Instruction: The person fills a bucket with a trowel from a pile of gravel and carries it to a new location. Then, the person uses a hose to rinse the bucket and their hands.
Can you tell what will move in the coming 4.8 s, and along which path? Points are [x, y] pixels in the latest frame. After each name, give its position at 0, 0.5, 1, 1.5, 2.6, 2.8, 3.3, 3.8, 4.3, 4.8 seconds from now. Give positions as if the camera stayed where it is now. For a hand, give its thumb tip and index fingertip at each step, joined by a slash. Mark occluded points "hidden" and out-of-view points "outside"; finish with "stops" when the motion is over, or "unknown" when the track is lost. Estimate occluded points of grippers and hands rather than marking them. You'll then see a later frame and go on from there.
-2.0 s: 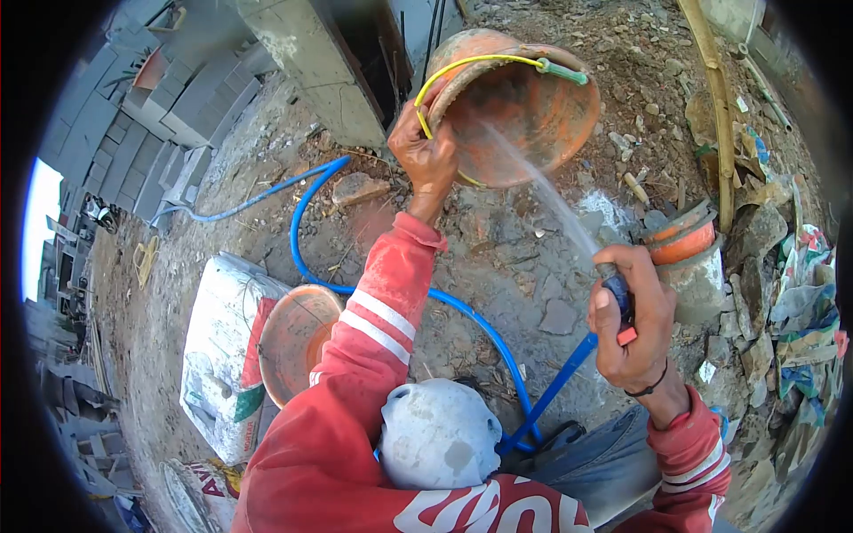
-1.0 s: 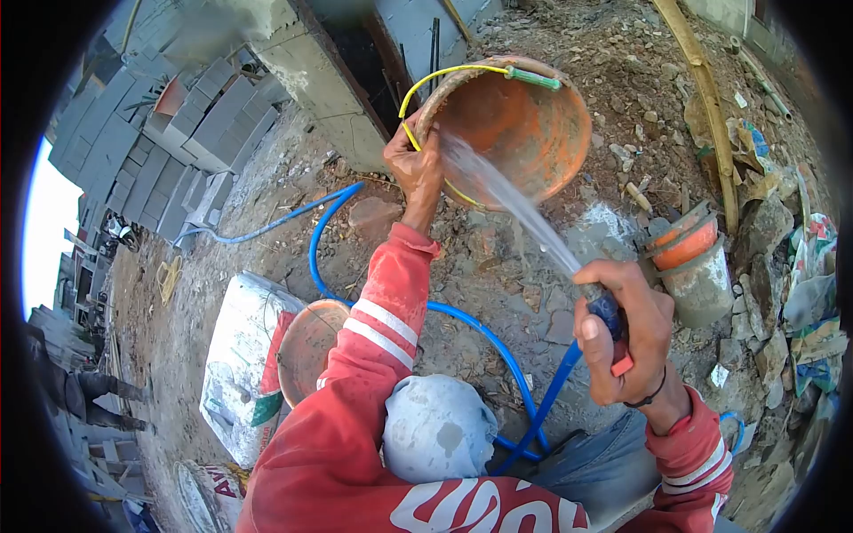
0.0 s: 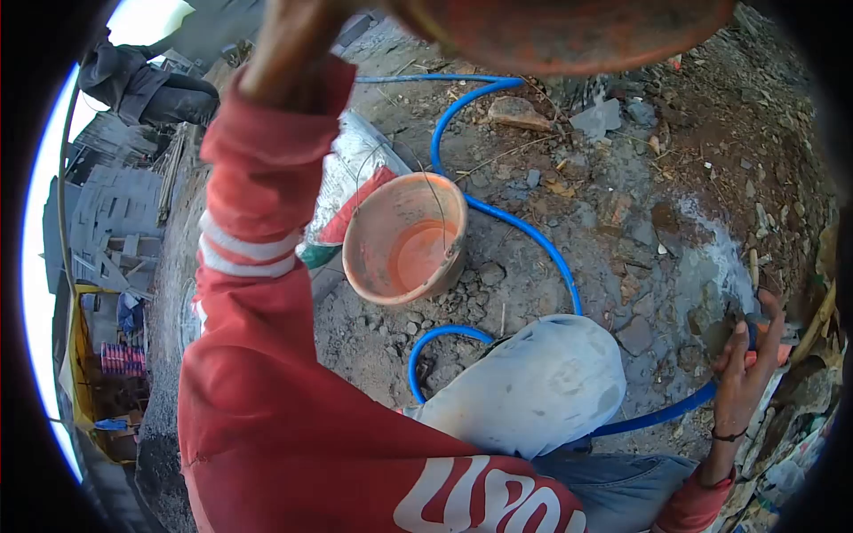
orange bucket with yellow handle and green grip: [476, 195] [389, 219] [361, 248] hidden [456, 243] stops
blue hose with spray nozzle: [749, 339] [745, 326] [735, 323] [771, 386] [752, 402] [728, 376] [720, 359] [718, 358] [710, 346] [722, 329]
cement-caked orange bucket with wire handle: [772, 327] [772, 327] [772, 327] [772, 327] [702, 264] [688, 243] [674, 218] [672, 220] [681, 230] [698, 264]

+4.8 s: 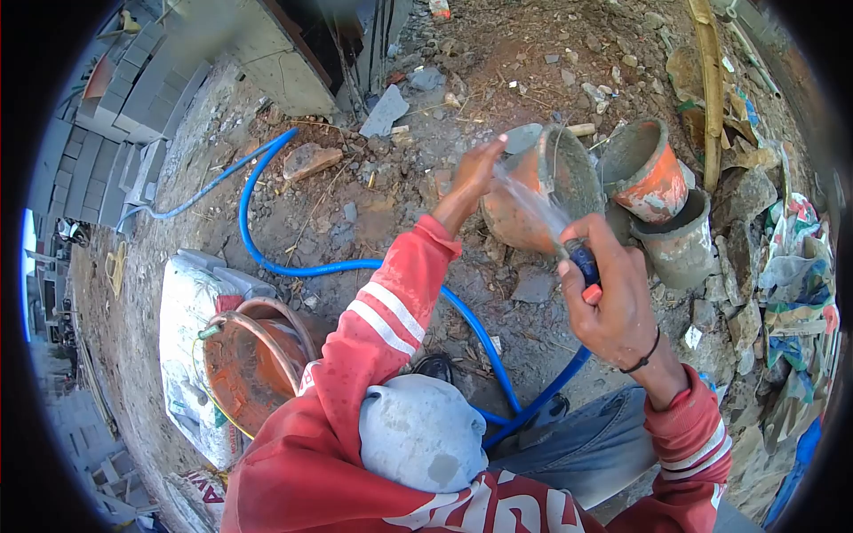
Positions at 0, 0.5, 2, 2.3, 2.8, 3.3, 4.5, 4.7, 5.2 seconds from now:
blue hose with spray nozzle: [582, 264] [639, 241] [639, 247] [637, 248] [598, 278] [625, 259] [560, 296] [564, 289] [605, 256]
cement-caked orange bucket with wire handle: [540, 189] [550, 203] [552, 200] [545, 195] [549, 190] [543, 190] [484, 165] [487, 167] [500, 184]
left hand: [500, 135]/[502, 148] [557, 182]/[544, 157] [573, 176]/[557, 129] [528, 171]/[522, 138] [524, 190]/[526, 181] [518, 173]/[503, 167] [436, 141]/[427, 147] [447, 146]/[434, 156] [457, 179]/[449, 188]
right hand: [571, 258]/[574, 235] [626, 235]/[629, 217] [625, 239]/[627, 220] [624, 239]/[627, 218] [586, 270]/[586, 246] [608, 253]/[614, 227] [545, 295]/[543, 262] [549, 285]/[546, 252] [589, 247]/[589, 223]

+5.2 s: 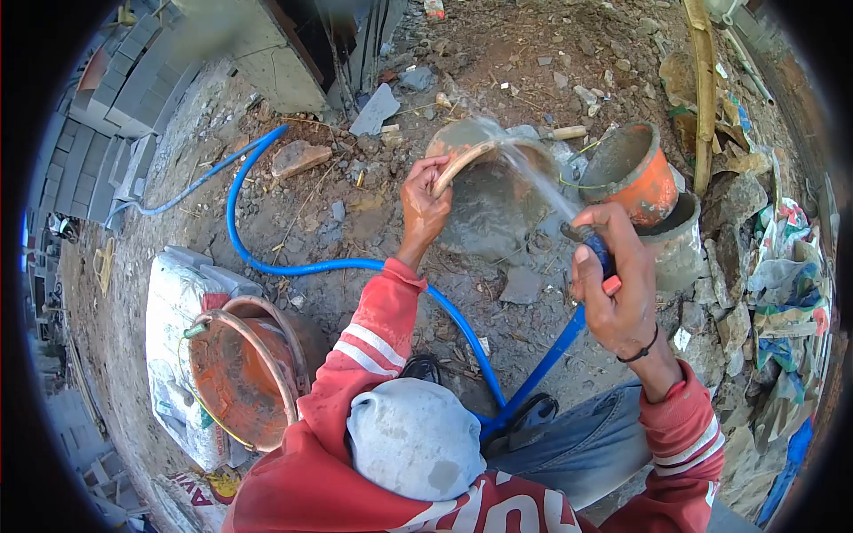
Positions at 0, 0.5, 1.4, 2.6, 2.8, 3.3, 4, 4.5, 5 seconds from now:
blue hose with spray nozzle: [598, 256] [574, 256] [510, 244] [523, 219] [517, 235] [508, 266] [522, 286] [518, 245] [555, 212]
left hand: [448, 179]/[439, 187] [448, 185]/[439, 193] [473, 179]/[464, 143] [497, 210]/[512, 221] [506, 213]/[525, 232] [490, 240]/[516, 279] [510, 256]/[518, 308] [510, 230]/[524, 242] [493, 159]/[514, 164]
right hand: [583, 246]/[583, 222] [560, 248]/[559, 225] [514, 256]/[511, 222] [504, 213]/[496, 185] [502, 215]/[489, 195] [458, 200]/[467, 211] [477, 218]/[484, 214] [503, 214]/[517, 214] [540, 192]/[537, 188]

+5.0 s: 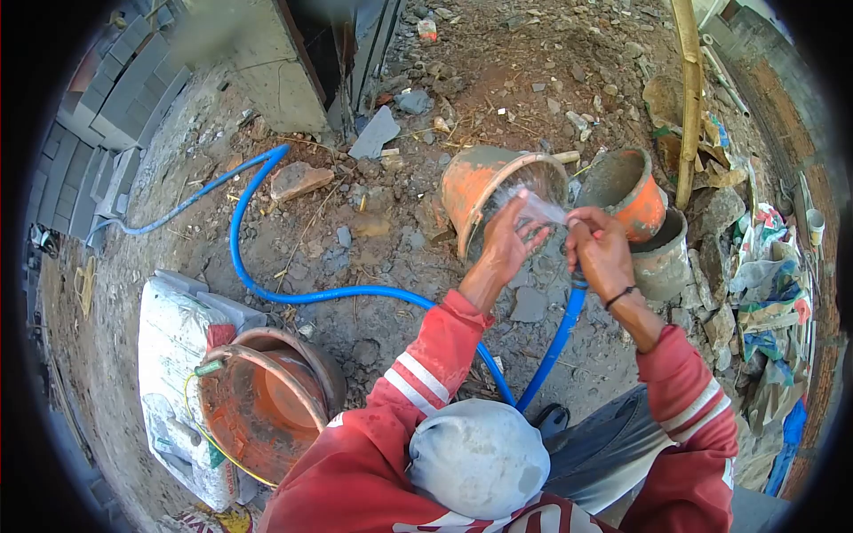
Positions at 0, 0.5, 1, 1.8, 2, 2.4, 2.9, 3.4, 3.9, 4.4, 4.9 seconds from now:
blue hose with spray nozzle: [581, 240] [652, 234] [655, 236] [637, 245] [637, 240] [632, 256] [597, 270] [589, 283] [598, 281] [638, 270] [594, 314]
cement-caked orange bucket with wire handle: [501, 197] [506, 183] [488, 107] [469, 148] [471, 169] [440, 158] [472, 215] [467, 224] [483, 224] [493, 238] [465, 188]
left hand: [519, 190]/[531, 193] [500, 183]/[500, 178] [477, 145]/[474, 140] [465, 183]/[468, 163] [463, 202]/[470, 195] [439, 220]/[447, 203] [479, 278]/[477, 260] [418, 240]/[405, 225] [434, 232]/[426, 230] [445, 238]/[445, 229] [427, 194]/[429, 181]
right hand: [569, 223]/[564, 218] [639, 219]/[634, 211] [648, 226]/[647, 210] [631, 231]/[633, 216] [630, 229]/[631, 216] [620, 242]/[618, 228] [588, 258]/[588, 241] [575, 270]/[573, 252] [585, 264]/[584, 247] [626, 260]/[627, 243] [583, 305]/[586, 285]

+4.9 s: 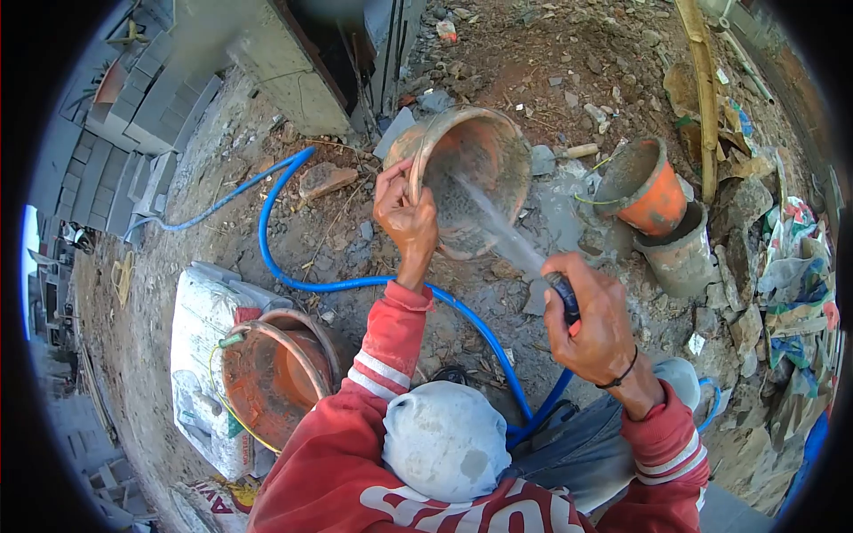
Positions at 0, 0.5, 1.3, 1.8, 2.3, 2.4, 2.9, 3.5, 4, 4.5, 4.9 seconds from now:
blue hose with spray nozzle: [564, 297] [605, 273] [615, 275] [564, 302] [564, 300] [575, 297] [551, 302] [545, 282] [562, 263] [549, 263] [547, 272]
cement-caked orange bucket with wire handle: [462, 181] [429, 126] [391, 100] [443, 146] [456, 162] [457, 167] [436, 187] [418, 188] [420, 202] [421, 213] [430, 220]
left hand: [421, 187]/[423, 175] [406, 150]/[414, 136] [385, 128]/[398, 115] [387, 146]/[384, 149] [387, 156]/[382, 159] [392, 159]/[387, 162] [388, 183]/[386, 177] [368, 194]/[364, 181] [370, 210]/[368, 198] [370, 223]/[366, 203] [376, 223]/[378, 211]
right hand: [554, 289]/[553, 267] [590, 257]/[594, 237] [603, 257]/[609, 234] [551, 289]/[552, 267] [550, 289]/[547, 269] [555, 285]/[554, 265] [540, 305]/[539, 285] [536, 278]/[535, 257] [549, 248]/[549, 227] [543, 253]/[542, 231] [537, 258]/[537, 234]

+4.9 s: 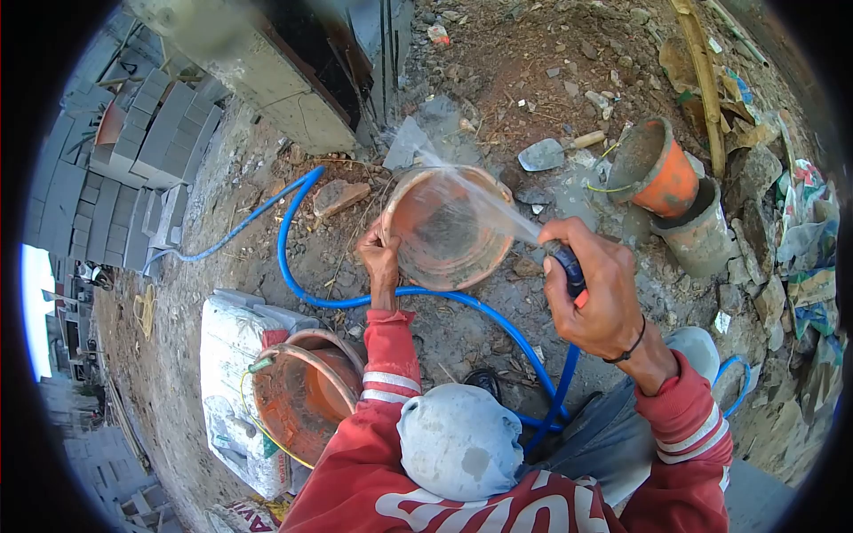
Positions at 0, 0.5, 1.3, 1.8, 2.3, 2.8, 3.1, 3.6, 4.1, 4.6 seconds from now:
blue hose with spray nozzle: [566, 269] [570, 262] [522, 305] [559, 262] [505, 302] [501, 293] [519, 271] [573, 251] [583, 288] [574, 296]
cement-caked orange bucket with wire handle: [446, 227] [444, 223] [440, 208] [424, 212] [429, 218] [441, 222] [461, 215] [469, 212] [465, 169] [475, 145]
left hand: [393, 235]/[394, 223] [392, 236]/[390, 219] [392, 217]/[390, 212] [376, 231]/[373, 226] [379, 235]/[374, 225] [396, 226]/[387, 221] [470, 223]/[452, 195] [478, 244]/[489, 229] [438, 191]/[443, 181] [408, 166]/[399, 146]
right hand: [555, 256]/[552, 233] [567, 256]/[568, 239] [517, 304]/[511, 287] [545, 259]/[542, 243] [498, 295]/[490, 279] [490, 298]/[481, 280] [508, 271]/[500, 238] [561, 242]/[558, 226] [569, 278]/[564, 256] [567, 282]/[565, 257]

